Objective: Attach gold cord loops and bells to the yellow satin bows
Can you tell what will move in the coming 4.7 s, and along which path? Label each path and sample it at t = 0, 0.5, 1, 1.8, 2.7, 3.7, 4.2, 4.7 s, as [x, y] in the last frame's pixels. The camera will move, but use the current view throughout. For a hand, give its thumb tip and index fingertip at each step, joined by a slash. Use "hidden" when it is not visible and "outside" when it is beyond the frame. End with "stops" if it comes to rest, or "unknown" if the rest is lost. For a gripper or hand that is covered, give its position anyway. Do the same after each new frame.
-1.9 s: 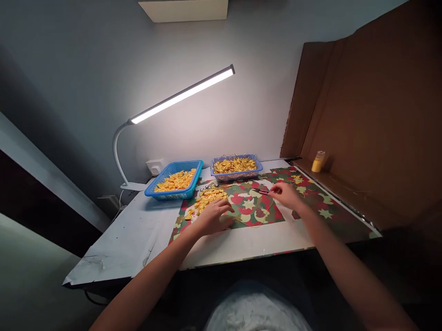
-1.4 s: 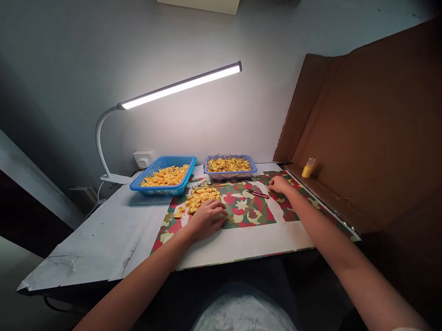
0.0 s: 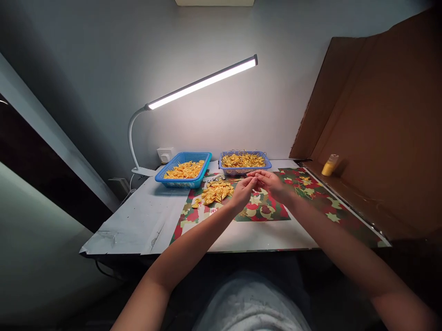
yellow satin bow: [196, 202] [196, 202] [197, 202] [235, 186] [239, 191] stops
gold cord: [280, 191] [285, 188] [300, 176] [303, 219] stops
long metal needle: [253, 176] [270, 172] [323, 149] [243, 188] [243, 192] stops
left hand: [260, 176]/[261, 187] [244, 195]/[243, 192] [202, 207]/[196, 205] [238, 187]/[234, 185] [236, 194]/[236, 186] stops
right hand: [254, 174]/[251, 178] [281, 159]/[281, 164] [321, 143]/[321, 135] [245, 189]/[245, 192] [243, 195]/[240, 197] stops

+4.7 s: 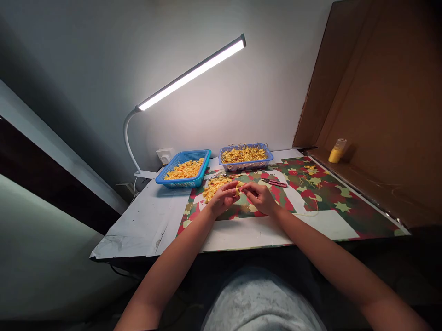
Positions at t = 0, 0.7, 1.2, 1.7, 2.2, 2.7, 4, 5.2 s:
yellow satin bow: [240, 188] [240, 188] [241, 188] [235, 206] [240, 220] [242, 219] [243, 221] [246, 222]
long metal needle: [243, 188] [243, 188] [243, 188] [248, 204] [246, 221] stops
left hand: [237, 192]/[236, 183] [237, 192]/[236, 183] [238, 192]/[238, 184] [235, 206]/[233, 200] [240, 222]/[237, 212] [241, 224]/[239, 212] [242, 225]/[240, 213] [246, 226]/[243, 214]
right hand: [245, 191]/[242, 194] [244, 192]/[243, 194] [245, 192]/[243, 195] [251, 202]/[249, 207] [250, 224]/[246, 227] stops

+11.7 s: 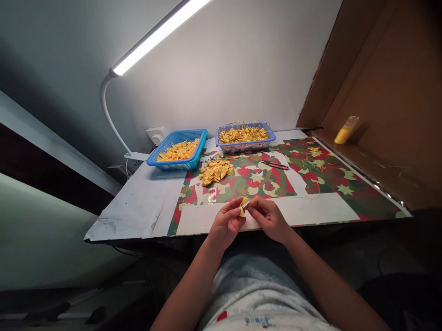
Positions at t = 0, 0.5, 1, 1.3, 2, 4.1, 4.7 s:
yellow satin bow: [243, 206] [242, 206] [243, 206] [245, 207] [244, 206] [241, 183] [243, 174]
gold cord: [312, 195] [312, 195] [312, 195] [312, 195] [313, 196] [338, 117] [282, 159]
long metal needle: [247, 207] [246, 207] [247, 207] [247, 208] [246, 207] outside [282, 128]
left hand: [242, 209]/[240, 199] [241, 210]/[240, 199] [242, 211]/[241, 199] [243, 212]/[242, 200] [245, 211]/[241, 198] [238, 186]/[246, 178] [216, 166]/[219, 162]
right hand: [248, 208]/[248, 214] [248, 208]/[248, 214] [248, 209]/[248, 215] [247, 210]/[249, 217] [248, 206]/[251, 213] outside/[396, 40] [284, 128]/[284, 125]

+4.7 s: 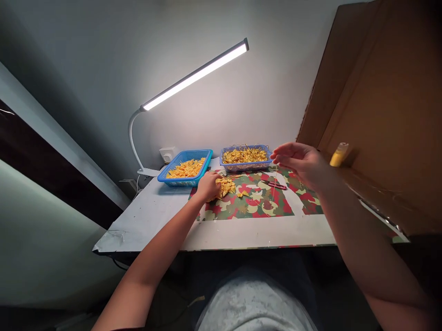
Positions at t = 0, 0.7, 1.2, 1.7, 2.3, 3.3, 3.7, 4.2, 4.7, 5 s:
gold cord: [274, 182] [269, 202] [269, 205] [269, 208] [271, 209] [269, 209] [269, 209] [269, 208] [268, 204] [267, 202]
long metal needle: [274, 156] [255, 176] [254, 181] [249, 183] [259, 178] [250, 184] [250, 183] [248, 182] [254, 180] [252, 178]
small metal bell: hidden hidden [226, 175] [241, 179] hidden [246, 184] [249, 184] [248, 181] [256, 190] [260, 192]
left hand: [219, 183]/[222, 180] [228, 174]/[225, 174] [227, 177]/[226, 177] [243, 179]/[244, 178] [264, 215]/[264, 206] [245, 180]/[248, 186] [251, 184]/[250, 184] [249, 182]/[249, 182] [256, 191]/[256, 188] [262, 196]/[263, 193]
right hand: [274, 157]/[275, 154] [254, 178]/[257, 180] [253, 179]/[258, 184] [251, 183]/[252, 186] [259, 177]/[260, 182] [253, 187]/[253, 190] [251, 186]/[251, 190] [250, 185]/[248, 187] [255, 178]/[254, 181] [254, 177]/[253, 179]

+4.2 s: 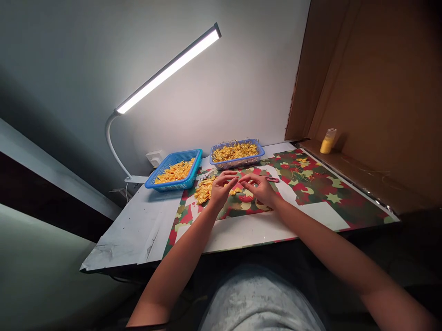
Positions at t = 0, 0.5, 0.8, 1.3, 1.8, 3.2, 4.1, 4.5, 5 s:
yellow satin bow: [235, 191] [235, 191] [238, 192] [243, 194] [247, 196] [245, 190] stops
gold cord: [262, 204] [259, 200] [258, 199] [257, 153] [268, 160] [259, 199] stops
long metal needle: [238, 179] [243, 176] [241, 175] [273, 81] [275, 89] [250, 185] stops
small metal bell: [238, 178] [247, 186] [252, 188] [253, 194] hidden hidden hidden hidden hidden
left hand: [238, 179]/[239, 180] [247, 187]/[248, 184] [254, 193]/[255, 189] [252, 194]/[254, 197] [249, 200]/[246, 194] [247, 195]/[242, 190] [247, 193]/[237, 193] stops
right hand: [240, 183]/[239, 184] [244, 175]/[244, 178] [243, 174]/[243, 176] [267, 90]/[268, 97] [271, 97]/[273, 103] [247, 187]/[252, 191] [249, 190]/[257, 198] stops

